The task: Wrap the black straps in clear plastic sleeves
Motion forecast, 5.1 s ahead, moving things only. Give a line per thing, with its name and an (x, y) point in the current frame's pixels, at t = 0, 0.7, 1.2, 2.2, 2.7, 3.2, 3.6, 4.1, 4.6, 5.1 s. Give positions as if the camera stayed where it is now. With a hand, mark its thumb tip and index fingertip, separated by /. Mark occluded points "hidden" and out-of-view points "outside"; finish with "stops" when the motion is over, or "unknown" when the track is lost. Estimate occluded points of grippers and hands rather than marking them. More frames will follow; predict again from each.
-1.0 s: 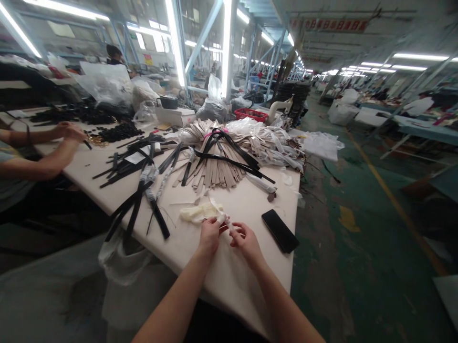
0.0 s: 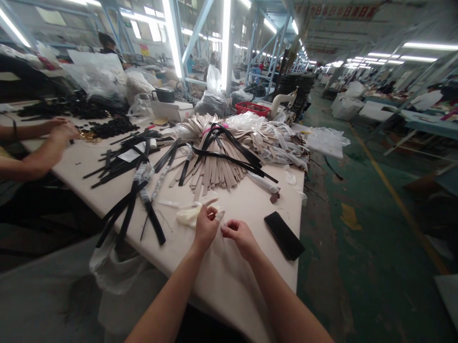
black strap: (235, 162) (235, 162) (231, 161) (237, 223) (247, 231) (248, 234) (247, 270) (245, 275) (242, 283) (236, 288)
clear plastic sleeve: (221, 229) (221, 221) (214, 223) (207, 221) (208, 224) (208, 223) (215, 230) (204, 221) (194, 223) (208, 225)
left hand: (223, 213)/(217, 203) (224, 216)/(226, 221) (220, 215)/(221, 217) (215, 218)/(215, 218) (216, 225)/(214, 228) (213, 222)/(215, 226) (223, 232)/(223, 239) (217, 237)/(218, 241) (220, 250)/(220, 257) (218, 260)/(223, 263)
right hand: (221, 229)/(225, 231) (220, 212)/(219, 209) (247, 170)/(248, 168) (239, 236)/(235, 246) (227, 247)/(223, 256) (228, 248)/(225, 258) (226, 245)/(223, 254) (225, 263)/(224, 277) (228, 271)/(224, 289) (228, 290)/(224, 304)

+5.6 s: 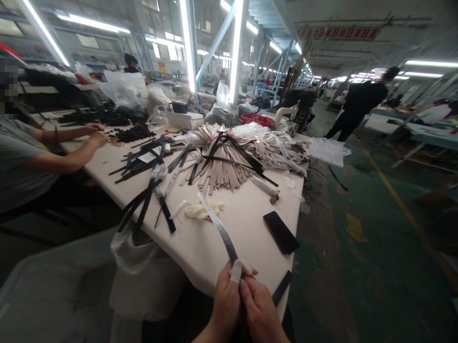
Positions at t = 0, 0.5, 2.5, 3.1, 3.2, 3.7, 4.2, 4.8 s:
black strap: (235, 264) (232, 278) (242, 260) (222, 273) (221, 264) (227, 264) (228, 265) (226, 270)
clear plastic sleeve: (213, 217) (208, 230) (201, 229) (193, 227) (198, 228) (204, 222) stops
right hand: (240, 279)/(233, 297) (235, 288)/(231, 307) (248, 273)/(242, 284) (222, 276)/(219, 292) (222, 269)/(222, 284) (223, 262)/(221, 278) (226, 263)/(223, 277) (237, 249)/(232, 249)

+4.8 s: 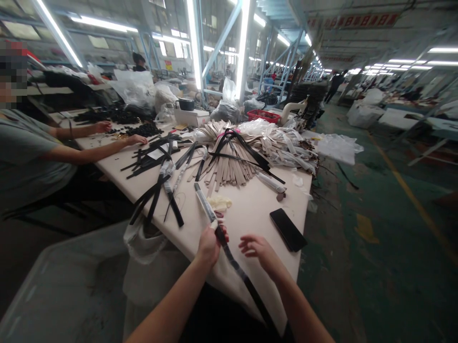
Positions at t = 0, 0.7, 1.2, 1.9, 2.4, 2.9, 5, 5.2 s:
black strap: (233, 263) (228, 249) (225, 267) (217, 246) (210, 228) (170, 179) (170, 185) (170, 185)
clear plastic sleeve: (214, 219) (229, 248) (224, 255) (217, 243) (200, 207) (169, 169) (168, 173) (168, 173)
black strap: (240, 160) (240, 160) (240, 160) (240, 160) (240, 160) (240, 160) (264, 285) (266, 291)
clear plastic sleeve: hidden hidden hidden hidden hidden hidden (135, 235) (156, 231)
left hand: (220, 220)/(222, 220) (198, 187)/(209, 187) (214, 201)/(218, 206) (209, 210)/(210, 208) (214, 213)/(211, 214) (185, 173)/(179, 167) (153, 233)/(155, 231) (162, 239)/(164, 233)
right hand: (244, 243)/(238, 243) (218, 217)/(217, 219) (205, 187)/(207, 191) (222, 200)/(225, 196) (215, 249)/(212, 261) (221, 218)/(219, 217) (254, 236)/(249, 235) (247, 240)/(244, 241)

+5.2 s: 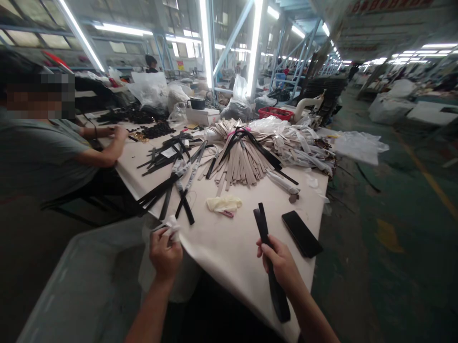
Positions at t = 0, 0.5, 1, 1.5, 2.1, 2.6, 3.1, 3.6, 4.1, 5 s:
black strap: (280, 300) (269, 293) (259, 248) (260, 280) (273, 313) (272, 323) (272, 322) (275, 314) (263, 274) (252, 255)
clear plastic sleeve: (170, 229) (242, 230) (215, 214) (209, 227) (233, 216) (231, 214) (231, 214) (239, 222) (229, 205) (224, 204)
clear plastic sleeve: (168, 232) (250, 230) (253, 196) (277, 197) stops
left hand: (175, 237)/(177, 232) (244, 234)/(247, 236) (212, 202)/(212, 203) (234, 234)/(234, 235) (241, 210)/(238, 213) (238, 210)/(234, 212) (238, 210)/(236, 212) (247, 223)/(246, 226) (241, 217)/(240, 218) (240, 227)/(246, 229)
right hand: (260, 245)/(256, 245) (259, 220)/(257, 226) (273, 183)/(271, 187) (234, 217)/(236, 221) (252, 225)/(245, 231) (247, 235)/(239, 241) (246, 234)/(238, 242) (246, 232)/(242, 242) (248, 240)/(245, 246) (248, 243)/(244, 254)

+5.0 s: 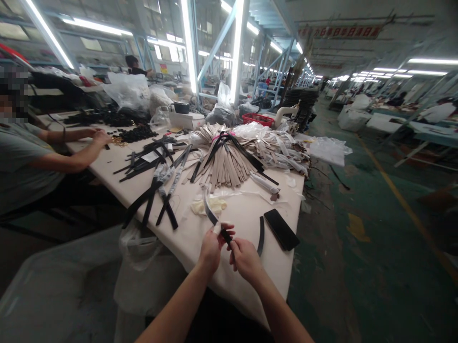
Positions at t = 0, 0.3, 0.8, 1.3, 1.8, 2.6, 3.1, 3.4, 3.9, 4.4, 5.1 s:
black strap: (236, 252) (232, 251) (231, 251) (223, 256) (227, 248) (232, 258) (235, 271) (229, 256) (224, 245) (226, 215) (163, 176)
clear plastic sleeve: (208, 205) (208, 204) (213, 203) (210, 205) (209, 200) (219, 217) (224, 240) (229, 253) (223, 254) (225, 236) (157, 158)
clear plastic sleeve: (258, 196) (258, 196) (258, 196) (258, 196) (258, 196) (258, 196) (258, 196) (258, 196) (258, 196) (251, 194) (242, 191)
left hand: (224, 225)/(229, 227) (221, 224)/(228, 227) (225, 230)/(232, 234) (218, 228)/(224, 229) (225, 232)/(229, 232) (225, 227)/(230, 227) (211, 201)/(217, 201) (223, 203)/(226, 205) (218, 207)/(220, 210) (228, 231)/(230, 227) (175, 159)/(165, 149)
right hand: (232, 241)/(229, 252) (229, 245)/(225, 256) (230, 246)/(227, 260) (225, 251)/(223, 262) (231, 249)/(227, 260) (233, 248)/(229, 261) (237, 277)/(232, 291) (240, 217)/(236, 219) (212, 186)/(210, 191) (229, 152)/(226, 155) (246, 197)/(247, 190)

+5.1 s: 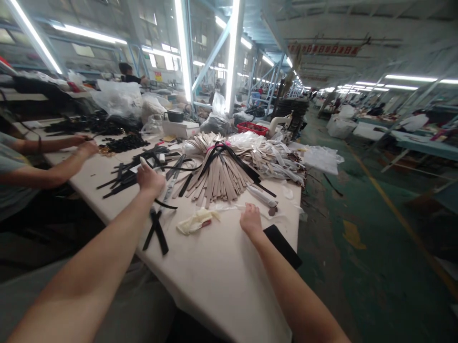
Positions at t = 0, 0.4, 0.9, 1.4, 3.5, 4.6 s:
black strap: (154, 191) (160, 182) stops
clear plastic sleeve: (147, 171) (156, 186) stops
clear plastic sleeve: (240, 208) (229, 211) (225, 292) outside (218, 188) (225, 192)
black strap: hidden (246, 165) (246, 165) (246, 165) (235, 157) (245, 166)
left hand: (167, 174)/(156, 163) (224, 229)/(227, 226) (221, 233)/(223, 231) (208, 268)/(209, 264) unknown
right hand: (244, 213)/(245, 205) (237, 213)/(236, 217) (231, 302)/(231, 314) (233, 243)/(227, 245) (247, 172)/(249, 170) (259, 187)/(259, 186)

